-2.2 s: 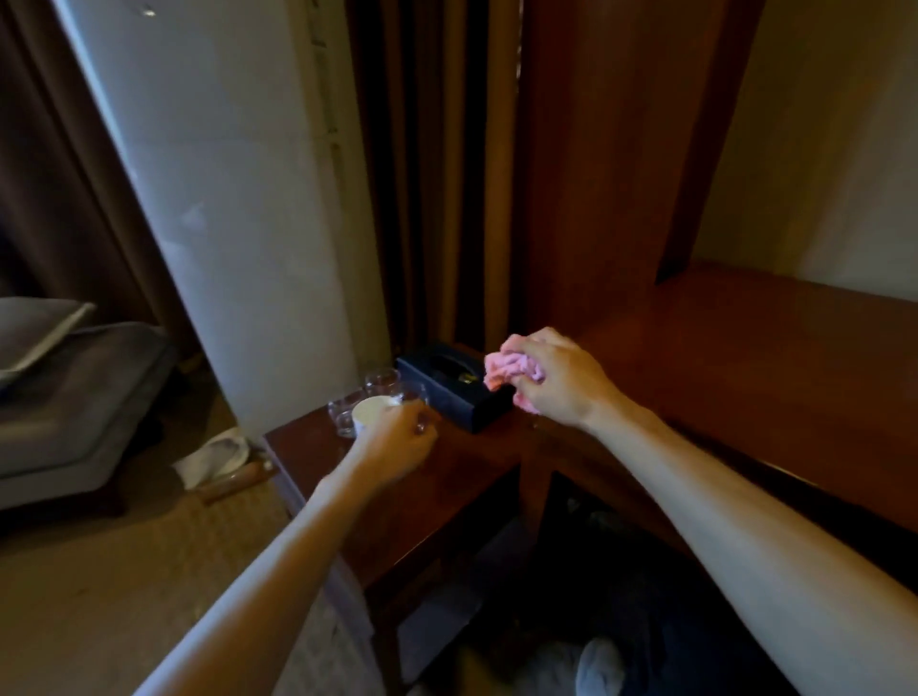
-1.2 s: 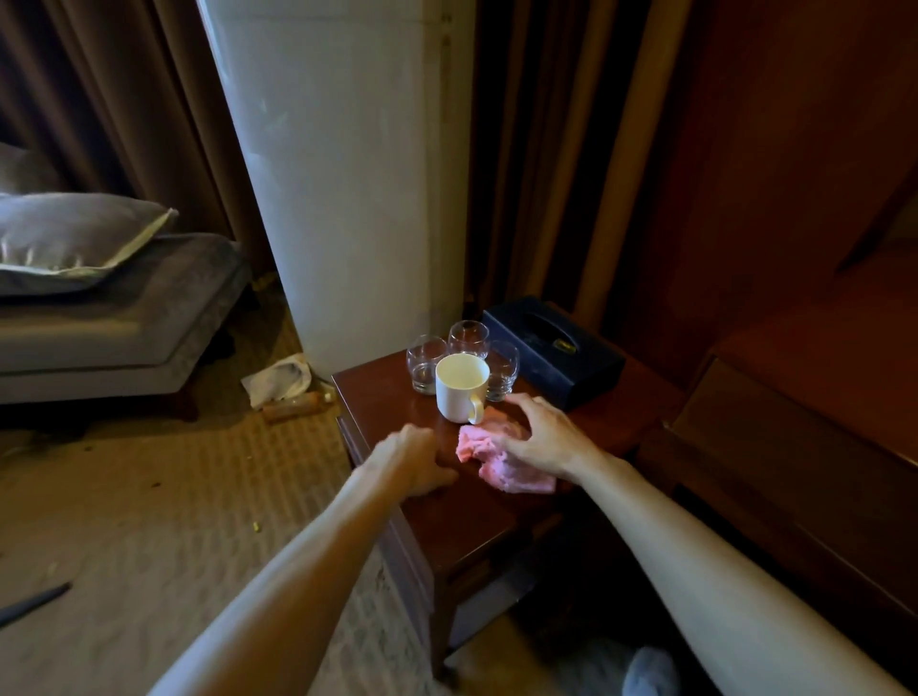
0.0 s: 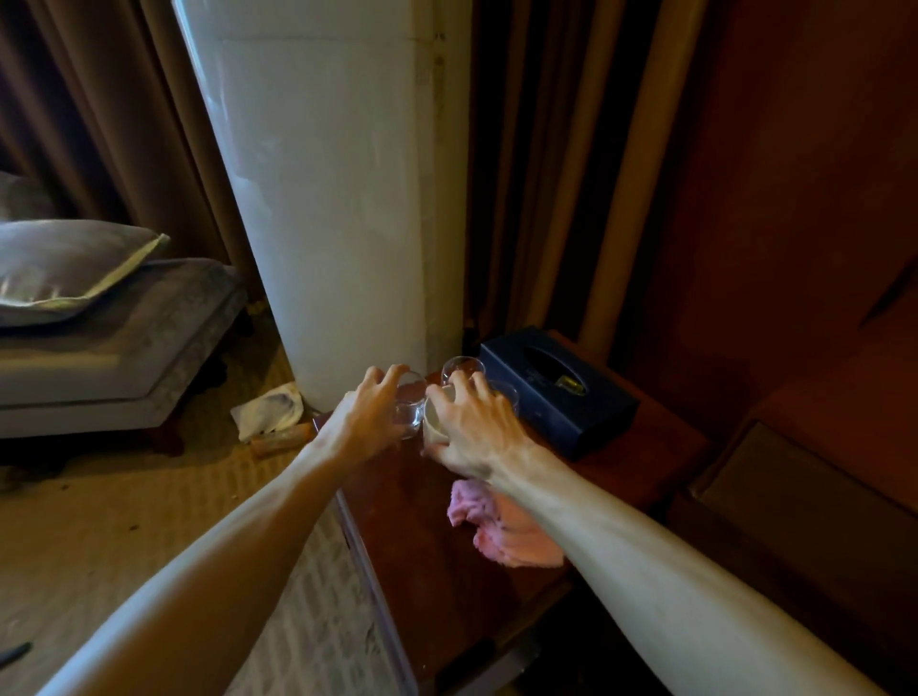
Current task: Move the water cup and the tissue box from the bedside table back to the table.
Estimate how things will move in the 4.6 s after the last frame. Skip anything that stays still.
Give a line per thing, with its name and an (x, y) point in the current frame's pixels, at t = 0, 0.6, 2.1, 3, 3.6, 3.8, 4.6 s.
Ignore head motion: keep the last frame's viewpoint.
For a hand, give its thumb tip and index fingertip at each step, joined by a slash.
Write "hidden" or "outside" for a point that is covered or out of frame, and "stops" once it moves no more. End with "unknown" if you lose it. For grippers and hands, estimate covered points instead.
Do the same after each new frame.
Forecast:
white mug: (440, 423) outside outside outside outside outside outside
clear drinking glass: (407, 405) (810, 275) outside outside outside stops
left hand: (422, 428)/(409, 365) (867, 340)/(810, 176) unknown
right hand: (430, 442)/(434, 388) outside unknown

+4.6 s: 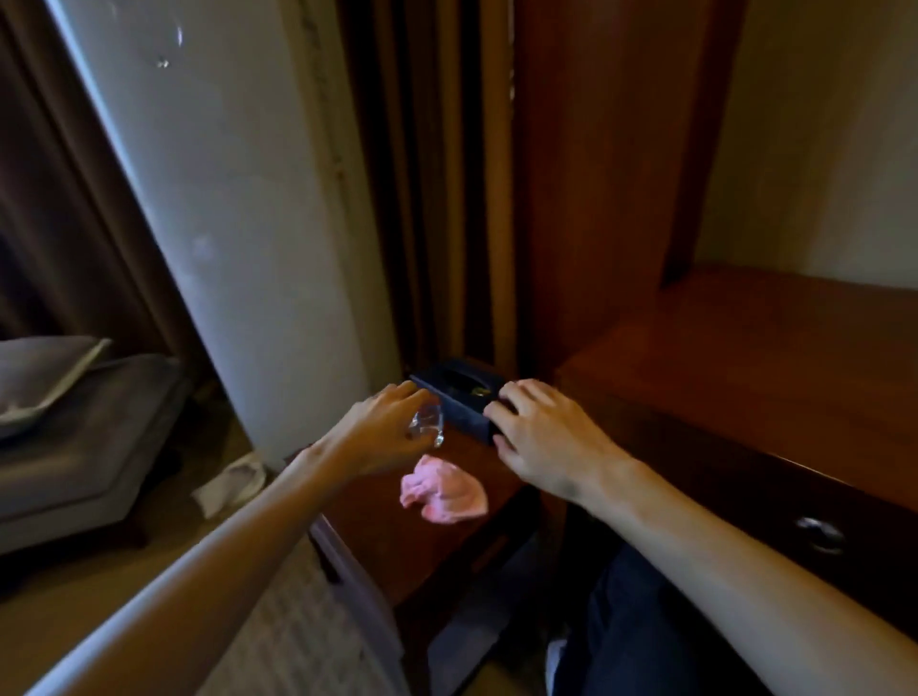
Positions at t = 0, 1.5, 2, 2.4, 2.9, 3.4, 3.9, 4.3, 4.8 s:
clear drinking glass: hidden (704, 317) outside outside outside outside outside stops
clear drinking glass: (426, 425) (780, 330) outside outside outside outside outside stops
left hand: (440, 432)/(440, 400) (731, 356)/(714, 263) outside outside outside outside outside (700, 381)/(696, 362) (460, 410)/(464, 375)
right hand: (496, 441)/(493, 415) (744, 345)/(765, 269) outside outside outside outside outside (730, 414)/(728, 368) (463, 410)/(472, 382)

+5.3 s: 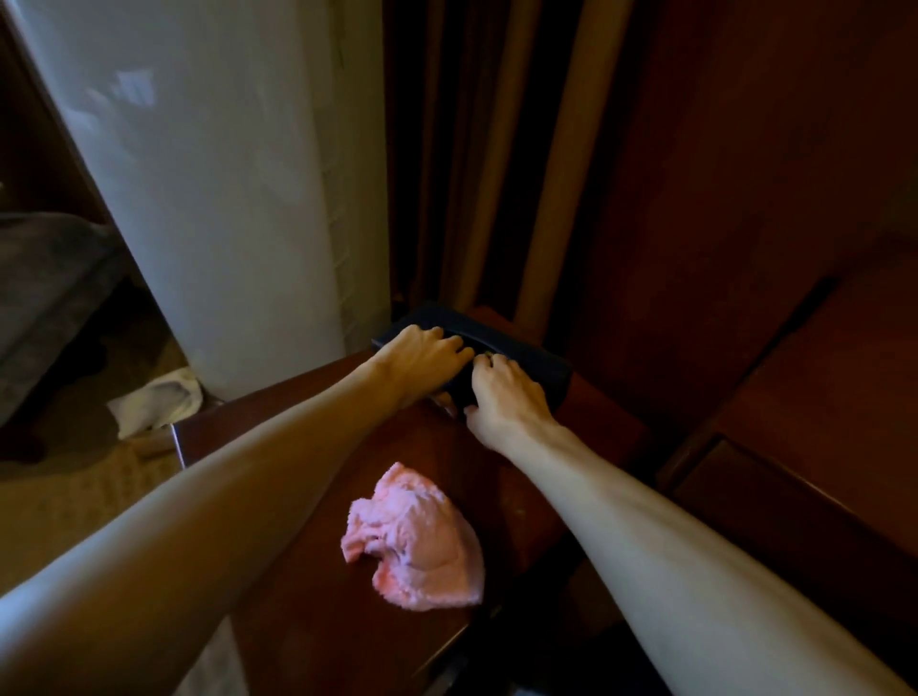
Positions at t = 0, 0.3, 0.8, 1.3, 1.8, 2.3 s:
black tissue box: (473, 362) (524, 258) outside outside outside outside
left hand: (455, 389)/(472, 345) (498, 316)/(507, 215) outside outside outside outside
right hand: (461, 402)/(478, 363) (514, 307)/(526, 239) outside outside outside outside

